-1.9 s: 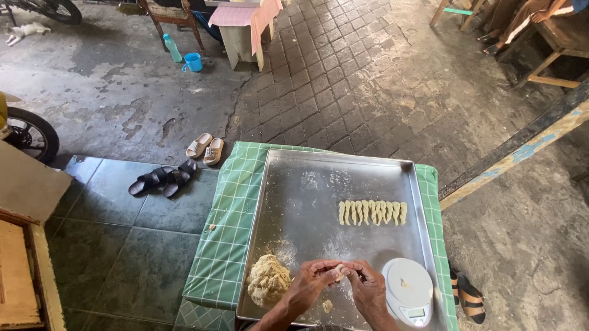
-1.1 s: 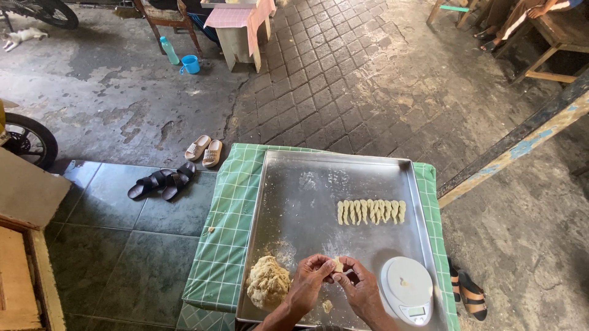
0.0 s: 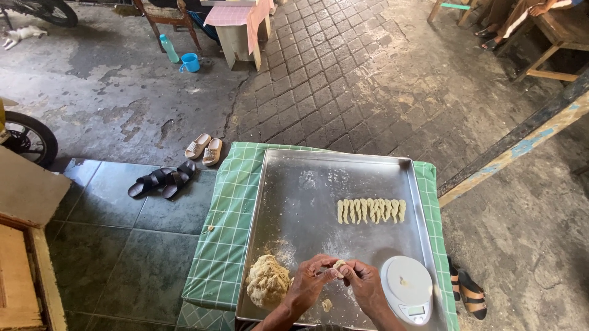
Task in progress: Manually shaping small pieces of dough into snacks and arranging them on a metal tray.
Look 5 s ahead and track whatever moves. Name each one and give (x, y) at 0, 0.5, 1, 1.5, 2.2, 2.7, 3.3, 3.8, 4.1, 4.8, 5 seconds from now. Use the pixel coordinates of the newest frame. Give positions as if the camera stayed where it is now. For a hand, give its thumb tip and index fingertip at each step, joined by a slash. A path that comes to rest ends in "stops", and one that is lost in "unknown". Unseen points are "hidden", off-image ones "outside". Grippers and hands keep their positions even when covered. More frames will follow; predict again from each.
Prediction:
left hand: (339, 269)/(340, 261) (332, 258)/(337, 272) (336, 259)/(338, 265) (332, 264)/(331, 258) (332, 262)/(338, 276) (336, 261)/(335, 267) (332, 260)/(337, 269) (334, 261)/(335, 269) (331, 256)/(337, 262) (329, 258)/(337, 276) (335, 263)/(339, 273)
right hand: (342, 266)/(338, 278) (336, 271)/(338, 258) (341, 264)/(338, 265) (342, 268)/(337, 266) (338, 273)/(337, 267) (341, 266)/(339, 255) (343, 262)/(341, 255) (341, 265)/(336, 261) (344, 265)/(339, 257) (345, 265)/(341, 269) (346, 263)/(343, 265)

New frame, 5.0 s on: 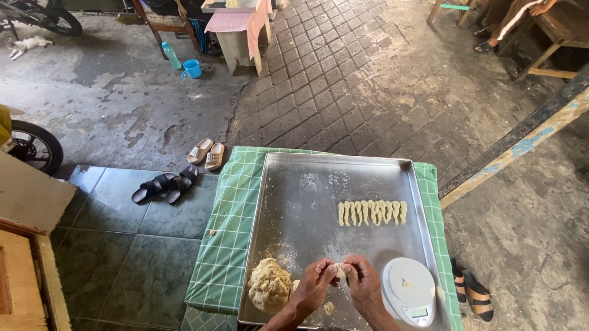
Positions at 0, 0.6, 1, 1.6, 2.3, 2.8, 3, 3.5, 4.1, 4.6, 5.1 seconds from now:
left hand: (336, 265)/(340, 275) (333, 260)/(339, 268) (333, 266)/(342, 271) (331, 260)/(337, 262) (334, 268)/(336, 268) (332, 257)/(337, 266) (333, 261)/(337, 269) (335, 258)/(339, 263) (332, 259)/(341, 270) stops
right hand: (346, 265)/(343, 268) (343, 268)/(336, 266) (341, 267)/(338, 272) (336, 270)/(332, 264) (342, 268)/(339, 265) (336, 271)/(341, 257) (343, 267)/(341, 260) (345, 263)/(340, 257) (340, 269)/(339, 256) (346, 259)/(343, 261) (339, 268)/(336, 270)

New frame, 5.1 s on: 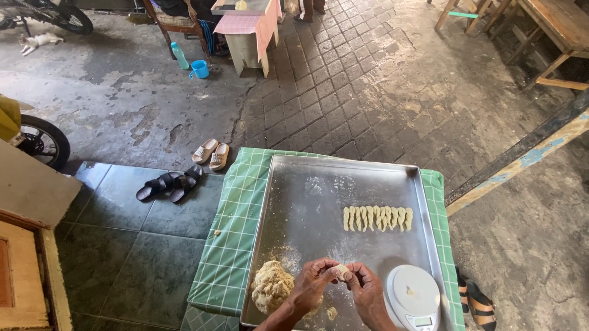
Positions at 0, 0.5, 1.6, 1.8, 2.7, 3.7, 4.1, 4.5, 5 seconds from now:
left hand: (341, 267)/(344, 273) (341, 269)/(352, 280) (340, 266)/(340, 275) (344, 268)/(351, 264) (339, 264)/(347, 265) (338, 267)/(335, 279) (339, 268)/(340, 274) (331, 263)/(331, 278) (336, 265)/(337, 282)
right hand: (345, 272)/(341, 274) (342, 277)/(342, 267) (345, 271)/(344, 276) (349, 266)/(339, 271) (345, 271)/(339, 271) (350, 266)/(339, 260) (345, 268)/(340, 279) (340, 276)/(343, 268) (338, 276)/(339, 269)

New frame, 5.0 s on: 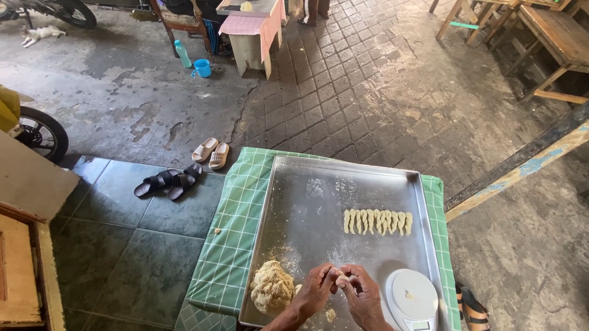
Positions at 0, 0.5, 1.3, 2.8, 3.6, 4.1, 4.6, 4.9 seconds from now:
left hand: (337, 267)/(337, 285) (335, 272)/(341, 275) (333, 270)/(338, 283) (338, 271)/(342, 282) (347, 282)/(344, 265) (333, 262)/(334, 279) (333, 268)/(335, 284) (335, 271)/(340, 275)
right hand: (338, 279)/(339, 272) (343, 277)/(341, 271) (344, 276)/(342, 272) (334, 285)/(337, 285) (353, 273)/(345, 292) (336, 284)/(340, 274) (336, 280)/(342, 276) (341, 278)/(344, 274)

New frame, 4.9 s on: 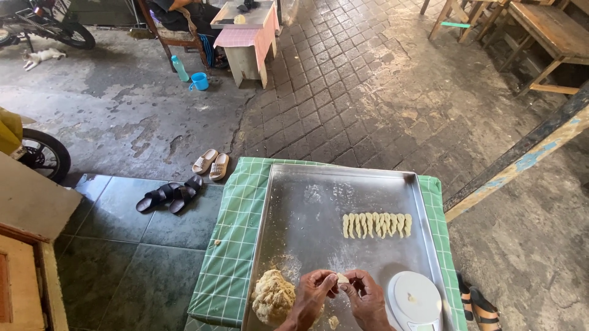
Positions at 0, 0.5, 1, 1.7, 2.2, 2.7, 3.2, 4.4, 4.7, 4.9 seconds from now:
left hand: (335, 277)/(340, 281) (335, 274)/(335, 289) (336, 272)/(340, 284) (335, 268)/(338, 282) (334, 271)/(334, 287) (337, 276)/(340, 277) (333, 272)/(339, 284) (335, 283)/(334, 296) (338, 279)/(340, 279) (336, 277)/(339, 281)
right hand: (341, 283)/(345, 279) (338, 289)/(338, 277) (346, 280)/(347, 279) (340, 284)/(344, 279) (346, 274)/(342, 273) (341, 274)/(335, 281) (339, 281)/(338, 278) (340, 283)/(339, 285) (339, 279)/(328, 278) (338, 279)/(330, 280)

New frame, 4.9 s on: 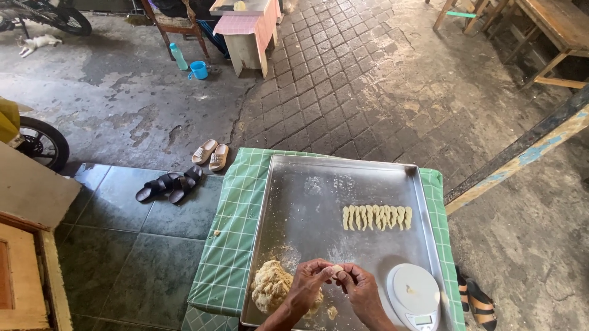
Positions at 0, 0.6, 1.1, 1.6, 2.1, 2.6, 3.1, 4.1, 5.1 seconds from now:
left hand: (335, 269)/(338, 272) (337, 268)/(341, 273) (336, 268)/(337, 275) (338, 272)/(342, 272) (332, 268)/(333, 281) (335, 273)/(336, 287) (335, 272)/(332, 282) (334, 273)/(341, 271) (334, 271)/(333, 275)
right hand: (337, 271)/(330, 272) (340, 273)/(334, 279) (338, 277)/(334, 272) (349, 267)/(341, 263) (332, 281)/(338, 268) (341, 281)/(345, 279) (339, 278)/(332, 273) (340, 274)/(336, 267) (335, 276)/(334, 269)

